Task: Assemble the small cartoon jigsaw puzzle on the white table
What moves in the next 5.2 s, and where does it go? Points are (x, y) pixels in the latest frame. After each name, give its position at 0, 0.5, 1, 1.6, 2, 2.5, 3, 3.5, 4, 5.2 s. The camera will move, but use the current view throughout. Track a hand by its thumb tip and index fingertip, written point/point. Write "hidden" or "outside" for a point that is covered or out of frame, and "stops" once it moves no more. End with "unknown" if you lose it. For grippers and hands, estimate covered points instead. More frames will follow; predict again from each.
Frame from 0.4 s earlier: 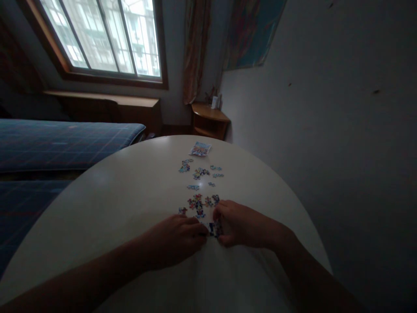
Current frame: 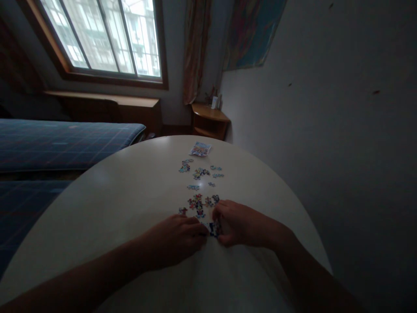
left hand: (201, 245)/(201, 245) (202, 245)/(201, 245) (200, 246)/(199, 246) (201, 243)/(201, 245) (201, 243)/(200, 246) (201, 244)/(205, 244) (208, 257)/(215, 237) (210, 261)/(217, 238) (211, 268)/(217, 238) (209, 274)/(218, 239)
right hand: (223, 240)/(214, 223) (223, 240)/(214, 222) (224, 237)/(215, 225) (223, 236)/(218, 229) (222, 235)/(217, 231) (221, 235)/(218, 233) (220, 227)/(212, 222) (220, 218)/(214, 220) (219, 218)/(212, 218) (224, 224)/(216, 219)

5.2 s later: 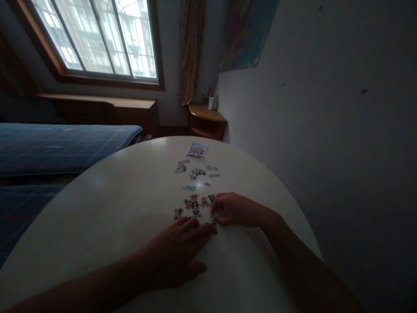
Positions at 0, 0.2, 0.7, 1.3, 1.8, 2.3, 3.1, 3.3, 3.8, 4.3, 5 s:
dark blue jigsaw section: (212, 228) (213, 227) (212, 227) (212, 226) (213, 226) (213, 225) (213, 226) (213, 226) (209, 228) (200, 224) (198, 230)
left hand: (206, 269)/(215, 235) (206, 271)/(215, 235) (207, 271)/(214, 236) (207, 270)/(215, 234) (207, 269)/(215, 233) (208, 267)/(216, 232) (208, 269)/(216, 234) (208, 269)/(215, 233) (193, 236)/(207, 227) (170, 239)/(177, 226) (175, 233)/(176, 228)
right hand: (221, 221)/(213, 216) (217, 223)/(210, 218) (218, 221)/(212, 218) (216, 221)/(211, 213) (216, 220)/(212, 218) (215, 219)/(212, 217) (213, 216)/(211, 219) (213, 216)/(211, 219) (214, 217)/(211, 219) (202, 229)/(201, 217) (200, 241)/(200, 226)

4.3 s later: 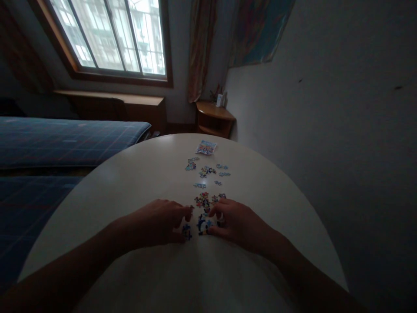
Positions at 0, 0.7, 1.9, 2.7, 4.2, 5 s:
dark blue jigsaw section: (210, 225) (208, 230) (208, 231) (206, 230) (203, 230) (201, 229)
small dark jigsaw corner section: (187, 231) (189, 229) (194, 231) stops
left hand: (181, 237)/(187, 225) (185, 232)/(186, 228) (190, 236)/(195, 229) (192, 231)/(191, 230) (190, 232)/(191, 232) (192, 235)/(191, 234)
right hand: (212, 230)/(211, 217) (210, 242)/(210, 227) (209, 240)/(211, 226) (201, 243)/(201, 234) (198, 237)/(202, 231) (200, 235)/(203, 234)

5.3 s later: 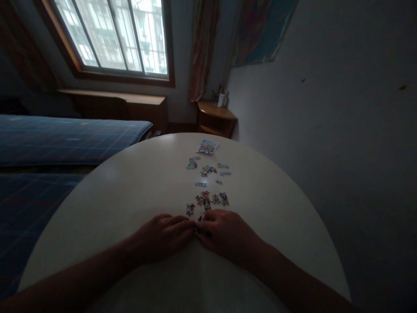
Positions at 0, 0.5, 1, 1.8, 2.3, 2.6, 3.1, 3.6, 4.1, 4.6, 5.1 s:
dark blue jigsaw section: (201, 227) (201, 226) (201, 226) (202, 225) (202, 225) (205, 226) (205, 226) (203, 227) (209, 231) (208, 230) (215, 229)
left hand: (194, 235)/(195, 231) (190, 237)/(197, 233) (191, 238)/(195, 236) (187, 252)/(198, 237) (185, 243)/(195, 236) (184, 239)/(196, 236) (184, 240)/(201, 234) (188, 241)/(199, 233) (178, 215)/(191, 207) (181, 224)/(198, 215) (181, 226)/(198, 213)
right hand: (201, 236)/(200, 232) (203, 237)/(200, 233) (205, 234)/(201, 233) (208, 237)/(205, 238) (205, 236)/(206, 237) (207, 237)/(205, 238) (206, 236)/(204, 237) (208, 235)/(206, 244) (218, 237)/(208, 232) (215, 239)/(205, 237) (226, 231)/(221, 221)

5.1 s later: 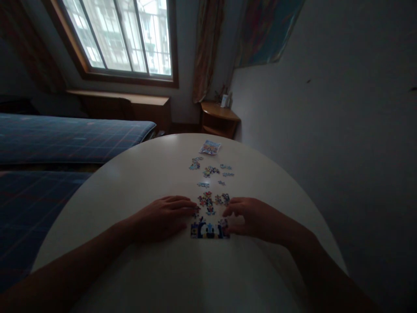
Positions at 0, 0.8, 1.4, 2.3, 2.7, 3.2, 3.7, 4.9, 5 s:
left hand: (183, 225)/(200, 213) (189, 253)/(207, 244) (188, 256)/(210, 242) (188, 239)/(202, 229) (188, 243)/(203, 234) (192, 254)/(208, 243) stops
right hand: (228, 231)/(223, 221) (231, 203)/(222, 194) (229, 207)/(223, 199) (214, 212)/(202, 205) (214, 215)/(204, 209) (215, 218)/(204, 213) (216, 221)/(206, 214) (217, 226)/(207, 220) (217, 226)/(207, 219)

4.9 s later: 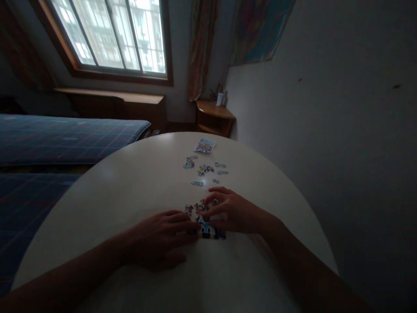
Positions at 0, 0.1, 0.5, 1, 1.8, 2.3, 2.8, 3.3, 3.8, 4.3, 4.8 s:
left hand: (186, 256)/(201, 243) (185, 256)/(200, 243) (184, 257)/(199, 241) (190, 263)/(206, 235) (197, 254)/(208, 233) (198, 253)/(208, 235) (197, 252)/(204, 237) (197, 252)/(206, 236) (198, 252)/(205, 238) (196, 251)/(206, 235) (197, 255)/(207, 232)
right hand: (211, 225)/(202, 219) (211, 224)/(201, 218) (210, 224)/(200, 217) (213, 224)/(205, 223) (214, 229)/(204, 226) (211, 217)/(200, 215) stops

